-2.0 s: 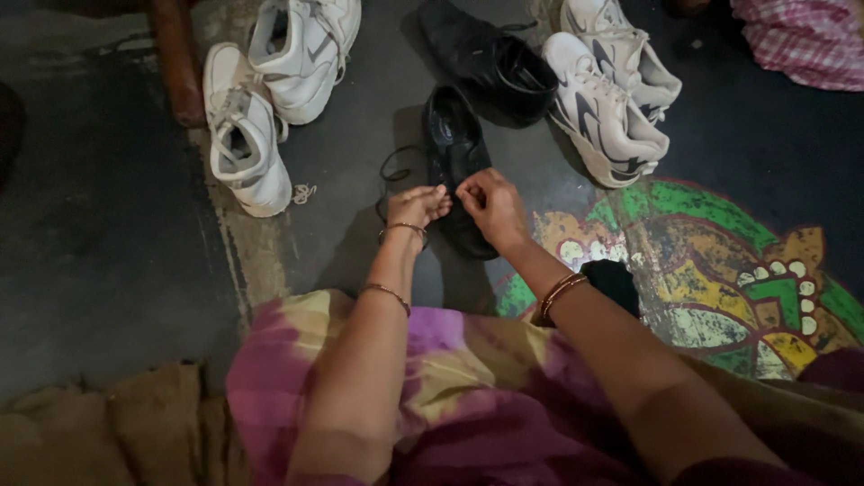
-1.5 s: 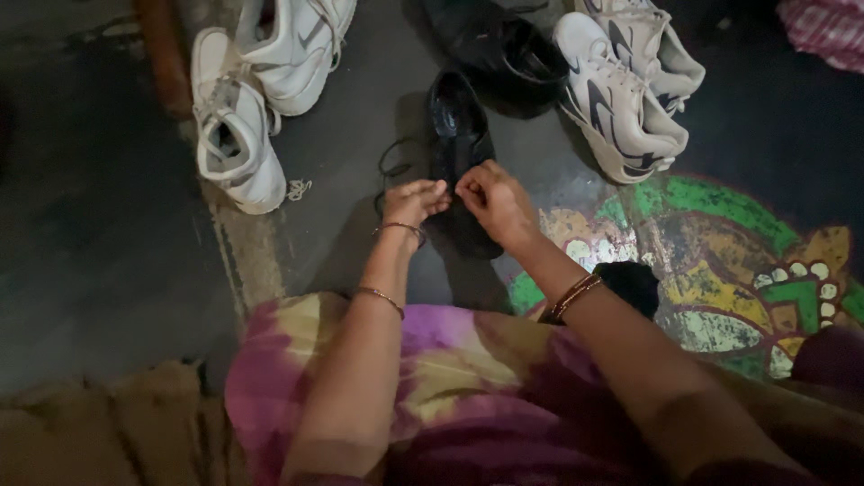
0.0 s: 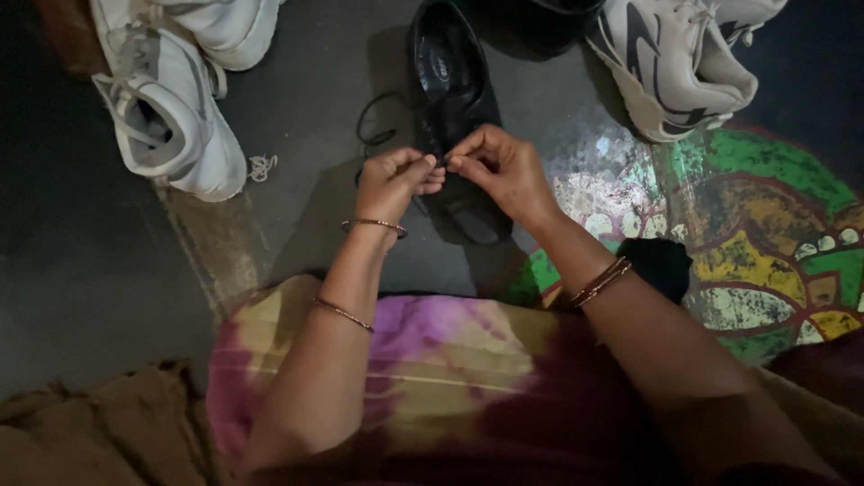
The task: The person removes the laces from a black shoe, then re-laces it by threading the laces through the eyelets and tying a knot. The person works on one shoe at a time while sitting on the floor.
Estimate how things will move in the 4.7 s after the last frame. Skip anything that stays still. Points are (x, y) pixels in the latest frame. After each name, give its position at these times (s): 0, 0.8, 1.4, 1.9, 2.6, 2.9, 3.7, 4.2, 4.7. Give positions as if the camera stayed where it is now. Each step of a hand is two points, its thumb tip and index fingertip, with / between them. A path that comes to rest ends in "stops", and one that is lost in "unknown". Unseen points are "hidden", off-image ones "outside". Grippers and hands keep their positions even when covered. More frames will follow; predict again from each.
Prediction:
right hand: (458, 161)/(458, 156) (451, 164)/(452, 158) (451, 163)/(454, 158) (452, 163)/(453, 155) (447, 160)/(453, 157) (448, 164)/(450, 156) (446, 161)/(447, 153) stops

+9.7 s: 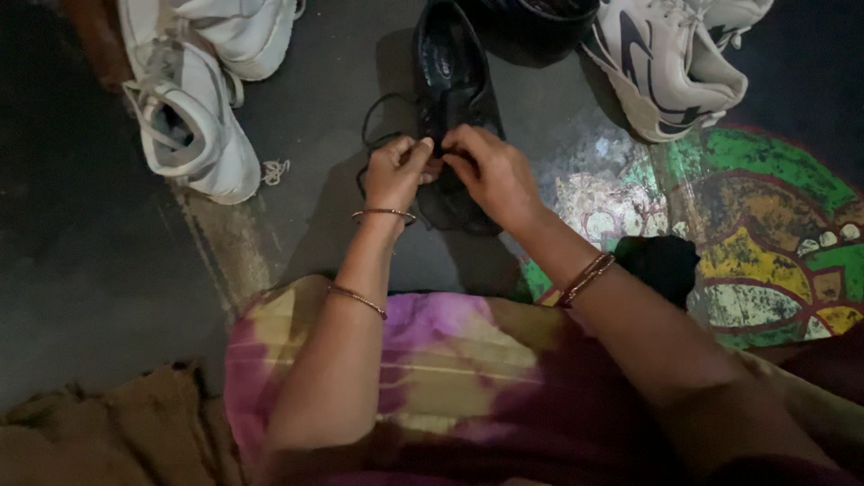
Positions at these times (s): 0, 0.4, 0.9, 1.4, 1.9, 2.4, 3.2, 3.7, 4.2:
black shoelace: (406, 139) (405, 137) (404, 139) (399, 145) (368, 162) (386, 139) (371, 138) (369, 148) (352, 163)
left hand: (428, 142)/(431, 162) (424, 144)/(432, 155) (428, 138)/(433, 157) (433, 162)/(431, 165) (325, 166)/(316, 167) (427, 169)/(415, 162) (381, 163)/(380, 166) (300, 159)/(286, 136) (417, 154)/(414, 146)
right hand: (448, 156)/(451, 141) (442, 153)/(443, 145) (443, 151)/(444, 144) (512, 127)/(502, 114) (509, 148)/(489, 126) (496, 154)/(480, 141) stops

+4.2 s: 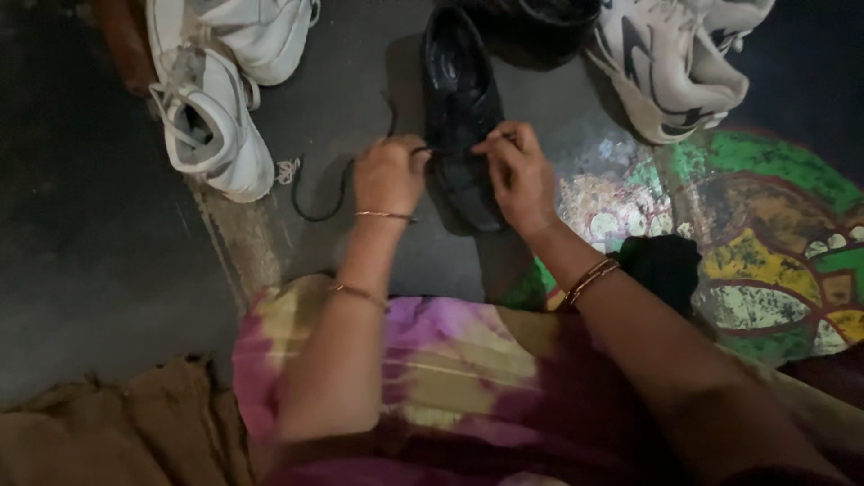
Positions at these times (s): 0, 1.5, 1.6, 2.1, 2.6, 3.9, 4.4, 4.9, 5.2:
black leather shoe: (464, 117) (451, 121) (451, 121) (451, 121) (451, 121) (451, 121) (450, 132) stops
black shoelace: (362, 162) (410, 156) (411, 134) (526, 108) (570, 118) (520, 64) (538, 87) (557, 79) (444, 85)
left hand: (424, 153)/(421, 146) (385, 106)/(400, 127) (367, 105)/(382, 123) (277, 142)/(288, 114) (458, 130)/(458, 80) (482, 105)/(488, 68) (455, 159)/(450, 123) (454, 174)/(447, 130) (478, 136)/(463, 68)
right hand: (496, 153)/(485, 146) (410, 202)/(405, 204) (447, 148)/(436, 160) (552, 70)/(518, 82) (498, 122)/(470, 96) (500, 83)/(487, 62) outside outside (458, 88)/(448, 105)

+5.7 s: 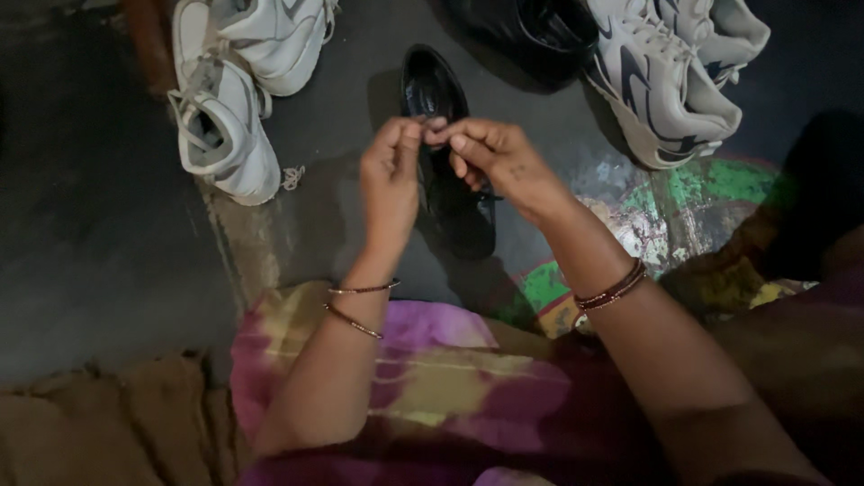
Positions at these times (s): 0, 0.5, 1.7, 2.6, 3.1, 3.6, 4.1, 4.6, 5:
black shoelace: (437, 135) (446, 144) (461, 164) (456, 180) (396, 206) (393, 213) (385, 212) (392, 210) (390, 206)
left hand: (413, 123)/(432, 135) (428, 143)/(430, 122) (457, 167)/(457, 159) (483, 167)/(480, 163) (472, 164)/(468, 165) (474, 163)/(468, 164) (467, 164)/(465, 166) (467, 162)/(469, 162) (476, 158)/(469, 157)
right hand: (456, 142)/(439, 149) (462, 132)/(452, 142) (468, 187)/(487, 153) (501, 178)/(493, 156) (474, 176)/(488, 150) (483, 171)/(487, 157) (475, 172)/(490, 154) (494, 160)/(492, 163) (493, 162)/(489, 162)

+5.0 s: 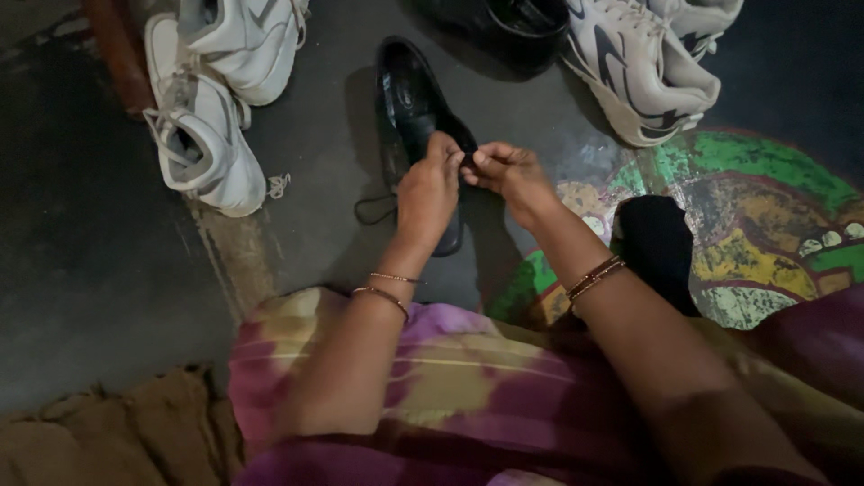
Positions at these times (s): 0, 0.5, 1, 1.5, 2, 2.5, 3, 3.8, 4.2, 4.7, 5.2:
black shoelace: (374, 208) (372, 205) (372, 205) (374, 211) (373, 212) (483, 157) (470, 161) (476, 157) (469, 168) (484, 162) (473, 172)
left hand: (457, 153)/(450, 152) (456, 152)/(449, 151) (458, 157)/(446, 155) (457, 156)/(448, 154) (453, 158)/(448, 159) (448, 169)/(447, 158) (440, 147)/(436, 140) (378, 108)/(409, 117) (393, 150)/(373, 156) (384, 180)/(374, 181) (404, 174)/(392, 154)
right hand: (476, 154)/(473, 155) (476, 154)/(469, 150) (469, 158)/(467, 152) (475, 156)/(470, 151) (471, 161)/(471, 157) (525, 148)/(529, 153) (478, 163)/(480, 159) (515, 167)/(509, 159) (481, 178)/(487, 141) (502, 168)/(499, 169) (475, 191)/(474, 166)

